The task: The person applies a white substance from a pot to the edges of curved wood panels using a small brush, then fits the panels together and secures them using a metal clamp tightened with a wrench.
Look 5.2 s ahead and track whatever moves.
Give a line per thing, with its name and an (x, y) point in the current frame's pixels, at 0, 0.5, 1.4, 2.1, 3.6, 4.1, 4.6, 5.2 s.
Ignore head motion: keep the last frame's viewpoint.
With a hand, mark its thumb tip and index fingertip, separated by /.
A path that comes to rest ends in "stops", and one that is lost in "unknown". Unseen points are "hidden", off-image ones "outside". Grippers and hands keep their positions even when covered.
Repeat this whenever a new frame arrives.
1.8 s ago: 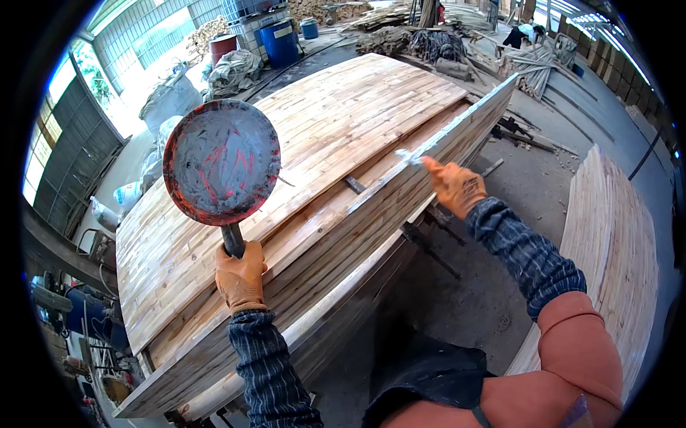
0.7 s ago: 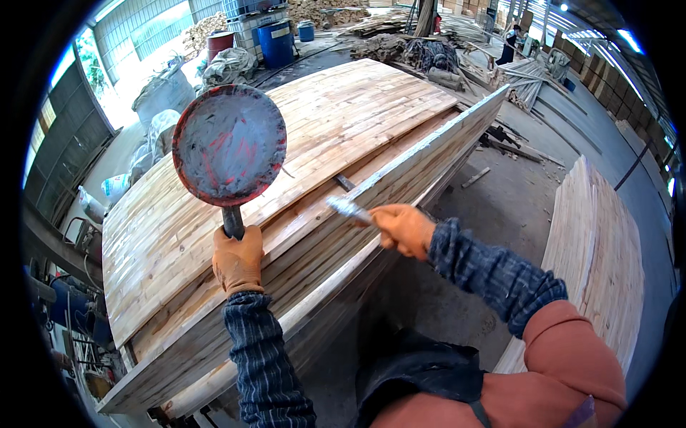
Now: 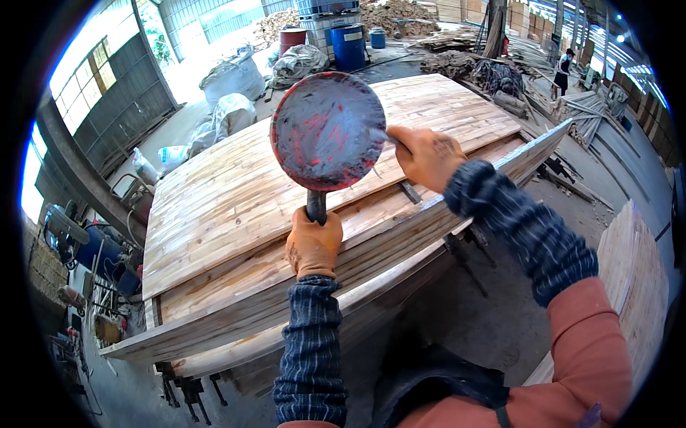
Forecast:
red glue pot with black handle: (328, 133) (355, 143) (363, 147) (342, 136) (335, 136) (333, 128) (191, 186) (215, 183)
small glue brush: (386, 138) (372, 166) (367, 187) (426, 213) (473, 192) (379, 241) (392, 231) (452, 206)
left hand: (331, 213)/(314, 215) (331, 218)/(318, 215) (340, 223)/(325, 217) (329, 215)/(314, 214) (327, 215)/(313, 215) (329, 212)/(313, 210) (221, 253)/(217, 255) (225, 254)/(222, 257)
right hand: (401, 145)/(395, 133) (385, 176)/(385, 168) (372, 195)/(364, 192) (449, 232)/(435, 216) (481, 215)/(475, 195) (409, 262)/(391, 239) (424, 252)/(407, 230) (470, 216)/(457, 208)

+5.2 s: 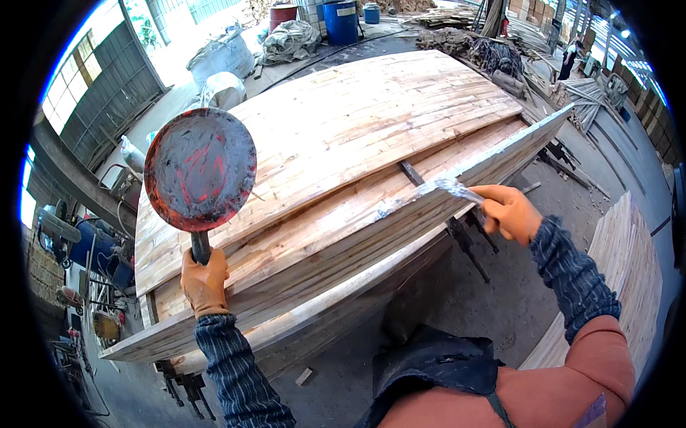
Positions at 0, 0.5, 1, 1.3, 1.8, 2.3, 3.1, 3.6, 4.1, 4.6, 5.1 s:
red glue pot with black handle: (200, 170) (210, 165) (228, 152) (229, 155) (241, 154) (227, 161) (257, 170) (256, 165) (247, 159) stops
small glue brush: (463, 193) (393, 217) (322, 250) (459, 192) (349, 224) (233, 150) (246, 201) (252, 201) (258, 195) (232, 212) (307, 230)
left hand: (215, 248)/(212, 251) (222, 247)/(215, 248) (238, 239)/(232, 239) (239, 244)/(237, 240) (242, 245)/(234, 243) (239, 255)/(233, 250) (247, 266)/(239, 251) (244, 258)/(239, 252) (243, 254)/(236, 247) (242, 253)/(235, 248) (241, 247)/(239, 246)
right hand: (482, 205)/(467, 195) (418, 241)/(408, 215) (346, 282)/(336, 247) (475, 219)/(476, 192) (376, 255)/(362, 216) (241, 172)/(241, 150) (276, 224)/(263, 203) (277, 226)/(268, 203) (264, 211)/(268, 203) (236, 208)/(233, 222) (331, 263)/(320, 242)

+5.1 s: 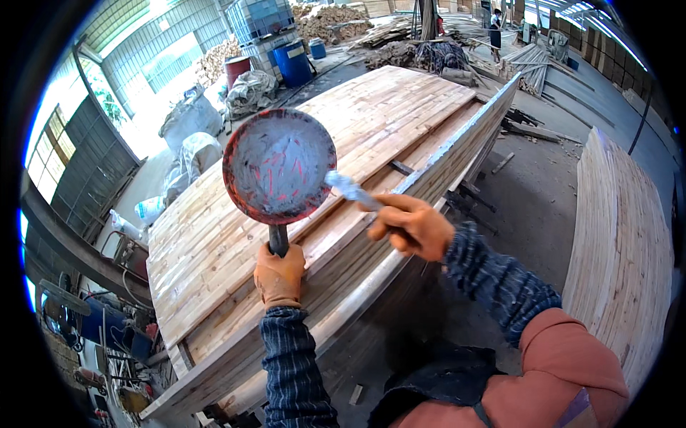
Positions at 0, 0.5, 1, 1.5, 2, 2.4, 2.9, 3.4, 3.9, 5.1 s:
red glue pot with black handle: (279, 167) (279, 165) (279, 163) (279, 163) (280, 164) (281, 164) (278, 164) (276, 167) (274, 168) (181, 226)
small glue brush: (357, 194) (405, 194) (373, 211) (411, 189) (396, 219) (401, 201) (407, 193) (429, 165) (422, 169) (281, 240)
left hand: (290, 243)/(284, 247) (291, 242)/(283, 245) (290, 242)/(281, 242) (289, 241)/(281, 243) (287, 243)/(280, 246) (290, 240)/(282, 243) (289, 241)/(283, 244) (289, 242)/(284, 245) (288, 243)/(282, 247) (212, 298)/(210, 300)
right hand: (384, 209)/(367, 205) (444, 213)/(416, 192) (406, 218)/(385, 205) (446, 207)/(421, 184) (425, 241)/(406, 216) (423, 224)/(410, 201) (438, 217)/(417, 192) (453, 184)/(439, 165) (453, 190)/(433, 168) (315, 251)/(293, 228)

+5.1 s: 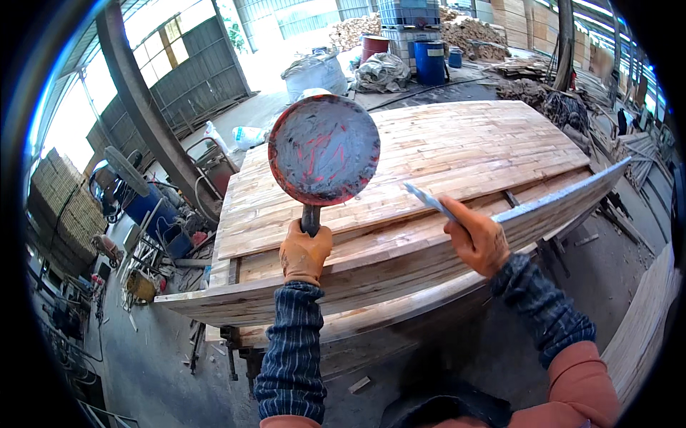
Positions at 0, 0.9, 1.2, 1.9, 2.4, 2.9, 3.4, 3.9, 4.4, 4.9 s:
red glue pot with black handle: (324, 151) (351, 176) (348, 177) (344, 156) (354, 160) (358, 161) (358, 163) (361, 164) (356, 161) (339, 153)
small glue brush: (432, 202) (366, 193) (354, 207) (342, 161) (344, 184) (345, 180) (345, 182) (344, 190) (328, 172) (372, 193)
left hand: (321, 228)/(313, 229) (316, 236)/(306, 232) (320, 239)/(311, 235) (325, 232)/(318, 231) (329, 237)/(322, 234) (331, 240)/(324, 233) (331, 240)/(324, 233) (333, 243)/(324, 235) (333, 242)/(327, 240) (329, 230)/(326, 231)
right hand: (455, 225)/(448, 196) (382, 208)/(380, 199) (362, 219)/(360, 213) (356, 181)/(351, 162) (369, 195)/(354, 174) (372, 200)/(357, 173) (366, 202)/(355, 175) (353, 197)/(356, 207) (333, 166)/(328, 172) (394, 212)/(385, 195)

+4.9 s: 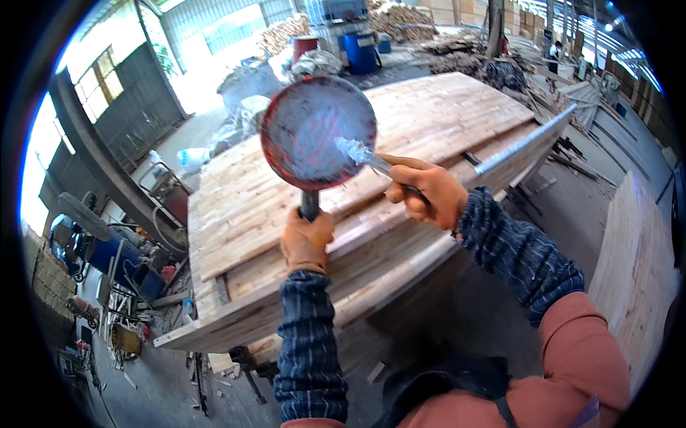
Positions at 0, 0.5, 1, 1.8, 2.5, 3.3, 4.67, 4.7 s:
red glue pot with black handle: (318, 134) (320, 135) (325, 137) (340, 138) (347, 139) (345, 142) (336, 147) (337, 145)
small glue brush: (368, 158) (428, 207) (425, 202) (338, 156) (336, 157) (333, 145) (479, 181) (483, 179)
right hand: (395, 170)/(378, 160) (461, 225)/(441, 207) (451, 232)/(434, 207) (360, 170)/(345, 153) (350, 154)/(342, 163) (341, 141)/(334, 149) (494, 194)/(485, 178) (498, 191)/(489, 173)

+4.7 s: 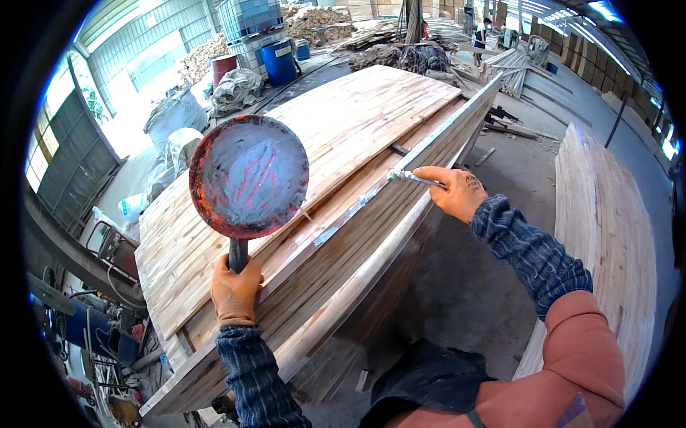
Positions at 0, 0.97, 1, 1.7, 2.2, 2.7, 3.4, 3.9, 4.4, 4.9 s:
red glue pot with black handle: (249, 178) (246, 181) (246, 180) (247, 175) (245, 178) (240, 175) (239, 172) (234, 175) stops
small glue brush: (413, 178) (383, 185) (383, 187) (332, 234) (396, 172) (406, 192) (316, 252) (404, 194) (411, 174) (363, 214)
right hand: (431, 186)/(419, 170) (412, 203)/(398, 184) (410, 206)/(396, 185) (376, 259)/(349, 236) (422, 195)/(409, 171) (413, 214)/(411, 190) (353, 272)/(331, 245) (423, 213)/(413, 195) (431, 166)/(425, 166) (374, 198)/(371, 201)

